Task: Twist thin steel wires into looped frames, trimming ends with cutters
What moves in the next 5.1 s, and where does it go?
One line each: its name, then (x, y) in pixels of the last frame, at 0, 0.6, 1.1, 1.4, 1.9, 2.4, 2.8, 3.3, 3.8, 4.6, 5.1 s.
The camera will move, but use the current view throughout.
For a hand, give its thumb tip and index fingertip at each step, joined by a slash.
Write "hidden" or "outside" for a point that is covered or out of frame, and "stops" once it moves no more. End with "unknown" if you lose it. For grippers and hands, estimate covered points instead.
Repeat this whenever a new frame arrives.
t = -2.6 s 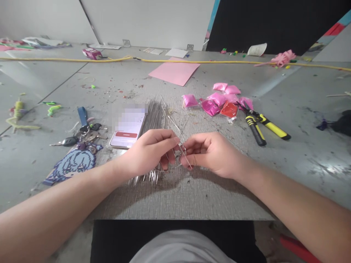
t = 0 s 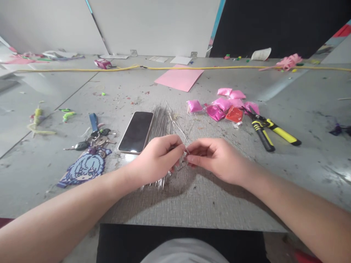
twisted steel wire loop: (181, 158) (183, 157) (183, 157) (176, 152) (180, 157) (180, 161) (180, 160) (179, 161) (180, 159) (179, 163) (178, 162)
left hand: (184, 147)/(179, 158) (184, 146)/(178, 158) (183, 144)/(179, 155) (172, 135)/(168, 147) (177, 139)/(174, 151) (182, 145)/(178, 157) (185, 142)/(180, 155) (184, 142)/(179, 154) (186, 144)/(180, 156) (183, 150)/(182, 160) (183, 148)/(178, 157)
right hand: (185, 160)/(185, 155) (185, 158)/(189, 162) (186, 156)/(188, 153) (186, 163)/(182, 156) (189, 161)/(187, 157) (190, 162)/(187, 162) (187, 157)/(186, 157) (189, 157)/(181, 155) (189, 156)/(185, 158) (188, 159)/(191, 164) (189, 158)/(187, 163)

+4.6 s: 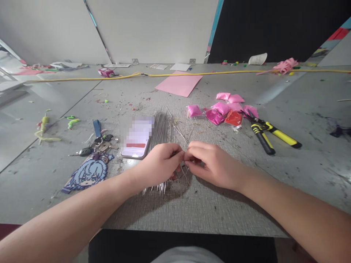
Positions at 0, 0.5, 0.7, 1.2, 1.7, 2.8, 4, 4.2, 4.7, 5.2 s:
twisted steel wire loop: (180, 167) (179, 166) (178, 166) (178, 166) (179, 170) (177, 175) (178, 161) stops
left hand: (184, 154)/(183, 164) (184, 153)/(179, 161) (183, 151)/(178, 160) (184, 148)/(180, 159) (186, 153)/(180, 164) (188, 158)/(182, 165) (183, 141)/(180, 151) (183, 140)/(181, 150) (181, 140)/(181, 149) (181, 142)/(180, 152)
right hand: (188, 163)/(191, 168) (189, 162)/(187, 167) (190, 164)/(185, 169) (190, 170)/(186, 164) (193, 174)/(189, 175) (202, 180)/(188, 182) (192, 168)/(190, 166) (192, 166)/(194, 169) (191, 167)/(193, 171) (188, 161)/(189, 148)

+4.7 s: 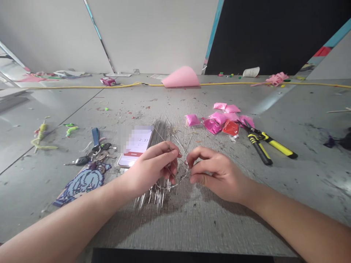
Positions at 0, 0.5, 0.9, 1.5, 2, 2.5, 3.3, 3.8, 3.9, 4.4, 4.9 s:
left hand: (179, 151)/(180, 159) (179, 153)/(179, 163) (182, 156)/(180, 168) (182, 157)/(176, 171) (184, 160)/(179, 174) (182, 160)/(178, 175) (183, 162)/(177, 175) (182, 160)/(176, 173) stops
right hand: (190, 179)/(191, 184) (186, 173)/(188, 159) (187, 166)/(182, 160) (187, 172)/(181, 166) (187, 169)/(181, 165) (187, 165)/(183, 163) (184, 173)/(182, 170) (182, 171)/(185, 175) (182, 172)/(185, 175) (184, 173)/(184, 177) (183, 171)/(185, 173)

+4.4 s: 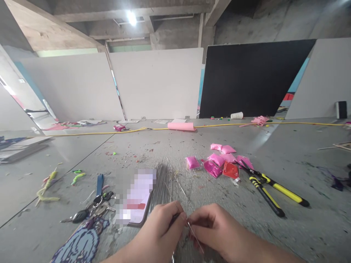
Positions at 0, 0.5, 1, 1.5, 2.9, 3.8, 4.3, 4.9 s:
twisted steel wire loop: (186, 230) (186, 229) (187, 232) (185, 230) (178, 240) (181, 248) (180, 250) (182, 244)
left hand: (187, 212)/(181, 232) (187, 212)/(179, 231) (187, 212)/(181, 232) (185, 210)/(181, 229) (183, 209)/(181, 223) (186, 217)/(184, 234) (187, 221)/(183, 237) (191, 224)/(186, 237)
right hand: (188, 231)/(190, 238) (187, 229)/(190, 232) (189, 230)/(193, 235) (187, 225)/(190, 228) (201, 238)/(190, 235) (197, 246)/(191, 241) (197, 253)/(192, 250) (198, 249)/(194, 248)

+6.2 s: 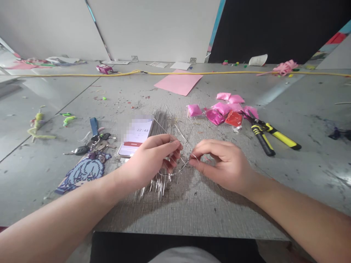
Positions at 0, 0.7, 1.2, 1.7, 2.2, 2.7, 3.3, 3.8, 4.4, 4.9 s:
left hand: (182, 142)/(179, 153) (184, 145)/(182, 155) (186, 147)/(185, 155) (184, 143)/(183, 152) (186, 146)/(184, 154) (192, 151)/(183, 158) (193, 162)/(187, 166) (192, 160)/(186, 165) (190, 159)/(186, 163) (192, 154)/(186, 160)
right hand: (192, 162)/(193, 161) (193, 165)/(194, 165) (193, 166)/(194, 170) (190, 167)/(195, 163) (191, 168)/(197, 167) (194, 166)/(196, 167) (196, 167)/(191, 171) (202, 170)/(194, 177) (198, 168)/(193, 172) (201, 165)/(190, 166)

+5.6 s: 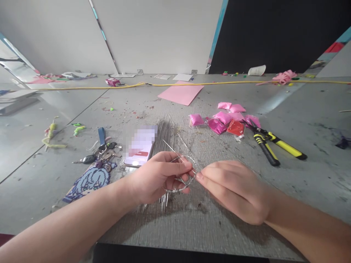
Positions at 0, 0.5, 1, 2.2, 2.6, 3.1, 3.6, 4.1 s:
twisted steel wire loop: (182, 174) (182, 165) (182, 168) (182, 163) (182, 160) (180, 163) stops
left hand: (194, 163)/(190, 169) (192, 161)/(188, 166) (195, 161)/(188, 167) (193, 160)/(185, 157) (181, 142)/(177, 149) (186, 151)/(181, 160) (185, 150)/(179, 161) (186, 147)/(180, 159)
right hand: (211, 186)/(195, 186) (196, 165)/(196, 177) (197, 174)/(200, 185) (196, 168)/(198, 176) (196, 166)/(197, 173) (194, 169)/(197, 177) stops

